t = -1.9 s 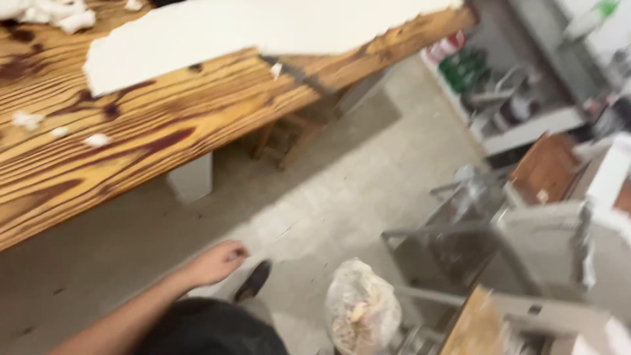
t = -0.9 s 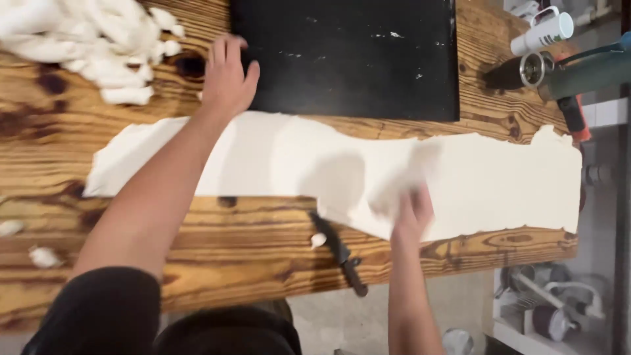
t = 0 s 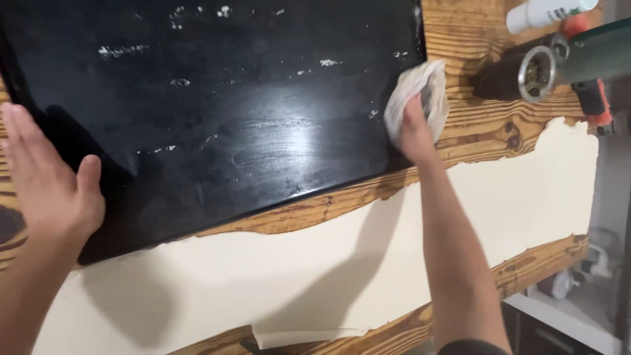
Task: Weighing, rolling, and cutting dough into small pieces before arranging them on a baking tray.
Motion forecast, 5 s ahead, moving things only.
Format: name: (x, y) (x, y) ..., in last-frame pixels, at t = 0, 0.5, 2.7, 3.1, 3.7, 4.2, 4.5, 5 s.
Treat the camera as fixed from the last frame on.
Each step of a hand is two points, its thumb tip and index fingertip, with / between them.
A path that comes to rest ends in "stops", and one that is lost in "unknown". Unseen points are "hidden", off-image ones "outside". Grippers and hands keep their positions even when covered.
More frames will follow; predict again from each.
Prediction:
clear plastic bag of butter: (417, 104) outside (133, 98) (382, 46) (98, 88) (261, 226) outside outside
black baking tray: (222, 108) (198, 50) (248, 141) (212, 126) (108, 193) (157, 185) outside outside
left hand: (91, 157)/(18, 109) (106, 151)/(36, 106) (30, 169)/(33, 93) (35, 159)/(26, 133) outside (63, 155)/(18, 124) outside outside
right hand: (403, 112)/(400, 94) outside (148, 153)/(123, 125) (359, 73)/(363, 51) (95, 159)/(33, 112) (265, 294)/(256, 275) outside outside

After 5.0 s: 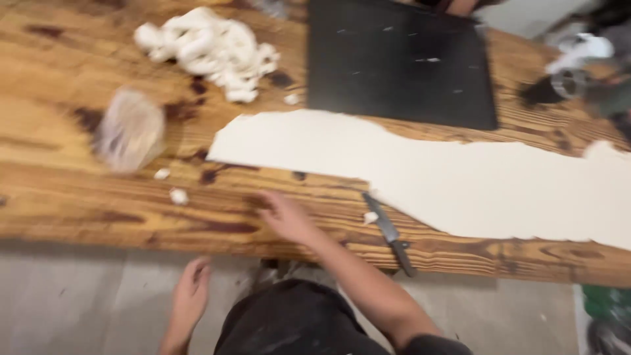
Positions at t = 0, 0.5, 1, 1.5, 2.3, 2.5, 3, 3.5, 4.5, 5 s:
small dough lump: (370, 217) (370, 217) (367, 218) (316, 229) (294, 244) (289, 247) (283, 241) (283, 241) hidden hidden
left hand: (208, 266)/(211, 258) (195, 182)/(157, 162) (168, 151)/(158, 140) (193, 180)/(197, 182) (263, 228)/(274, 218) (280, 234)/(281, 247) (182, 168)/(178, 169) (195, 169)/(179, 158) (196, 171)/(181, 160) (195, 175)/(179, 160)
right hand: (266, 209)/(260, 191) (386, 245)/(391, 230) (369, 222)/(368, 213) (316, 233)/(316, 222) (259, 218)/(249, 210) (288, 224)/(276, 231) (313, 213)/(319, 231) (300, 122)/(303, 132) (263, 250)/(253, 235) (228, 235)/(226, 205)

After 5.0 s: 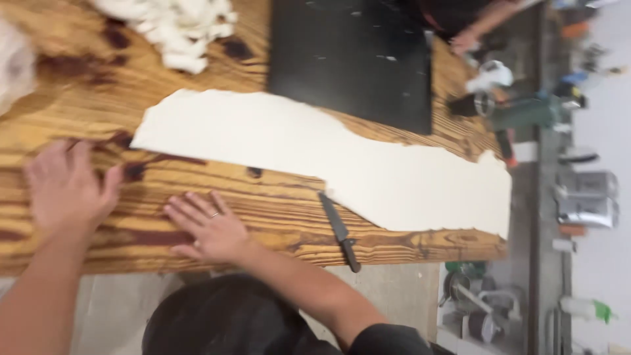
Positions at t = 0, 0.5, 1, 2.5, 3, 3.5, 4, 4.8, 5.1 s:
kitchen knife with dark handle: (340, 232) (340, 232) hidden (338, 239) (291, 219) stops
long rolled-out dough sheet: (340, 163) (340, 163) (340, 163) (340, 163) (340, 163) (340, 163) (346, 175) (349, 178) (350, 178)
right hand: (170, 249)/(165, 208) (216, 249)/(215, 244) (173, 28)/(182, 50) (334, 256)/(338, 245) (351, 266)/(356, 249) (372, 256)/(380, 237) (371, 224)/(374, 204) (380, 230)/(379, 209) (381, 233)/(382, 212)

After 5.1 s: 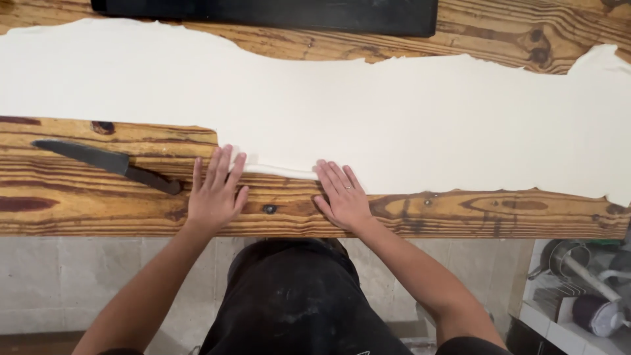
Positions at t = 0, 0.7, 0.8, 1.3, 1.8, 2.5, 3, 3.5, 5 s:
long rolled-out dough sheet: (315, 113) (328, 114) (330, 110) (354, 112) (403, 111) (415, 110) (404, 105) (414, 112) (479, 110)
left hand: (248, 185)/(245, 153) (295, 199)/(306, 170) (307, 196)/(316, 168) (374, 195)/(380, 165) (377, 198)/(386, 168) (436, 195)/(444, 162) (480, 190)/(488, 160) (512, 185)/(524, 156) (593, 193)/(601, 165)
right hand: (315, 191)/(317, 161) (352, 180)/(359, 153) (352, 184)/(357, 155) (414, 155)/(426, 127) (432, 183)/(433, 157) (474, 170)/(489, 145) (482, 181)/(490, 152) (536, 148)/(557, 128) (621, 175)/outside

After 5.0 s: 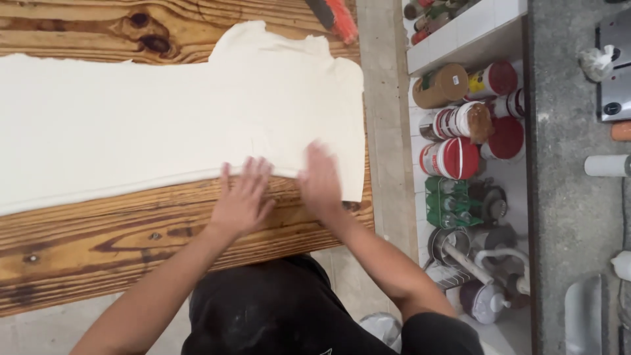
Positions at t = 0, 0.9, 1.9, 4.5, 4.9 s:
long rolled-out dough sheet: (187, 120) (192, 117) (168, 121) outside outside
left hand: (276, 202)/(272, 167) (311, 200)/(314, 167) (289, 195)/(289, 165) unknown
right hand: (294, 176)/(306, 150) (312, 187)/(317, 162) (332, 178)/(336, 156) outside outside

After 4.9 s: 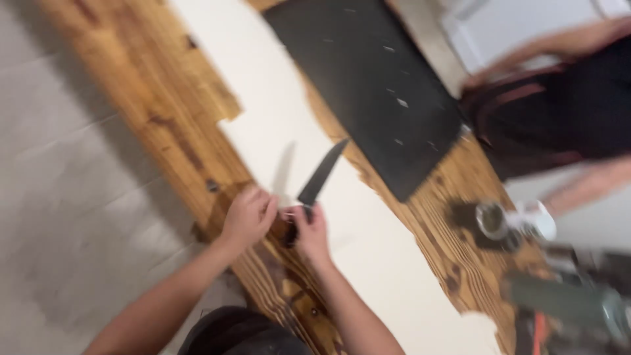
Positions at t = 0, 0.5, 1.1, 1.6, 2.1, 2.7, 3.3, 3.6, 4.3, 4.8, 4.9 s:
kitchen knife with dark handle: (314, 187) (250, 144) (259, 159) (342, 264) outside outside outside outside outside (301, 311) (296, 289)
long rolled-out dough sheet: (311, 173) (292, 147) (300, 163) (350, 221) (407, 293) outside outside (325, 196) stops
left hand: (277, 202)/(279, 194) (242, 155)/(233, 134) (245, 155)/(235, 135) (265, 186)/(265, 171) outside/(402, 348) outside outside outside (221, 353)/(218, 325) (221, 271)/(229, 244) (225, 250)/(234, 223)
right hand: (294, 202)/(295, 202) (262, 167)/(256, 136) (283, 189)/(267, 161) (377, 292)/(347, 264) outside outside outside outside outside (289, 319)/(303, 297) (285, 297)/(298, 279)

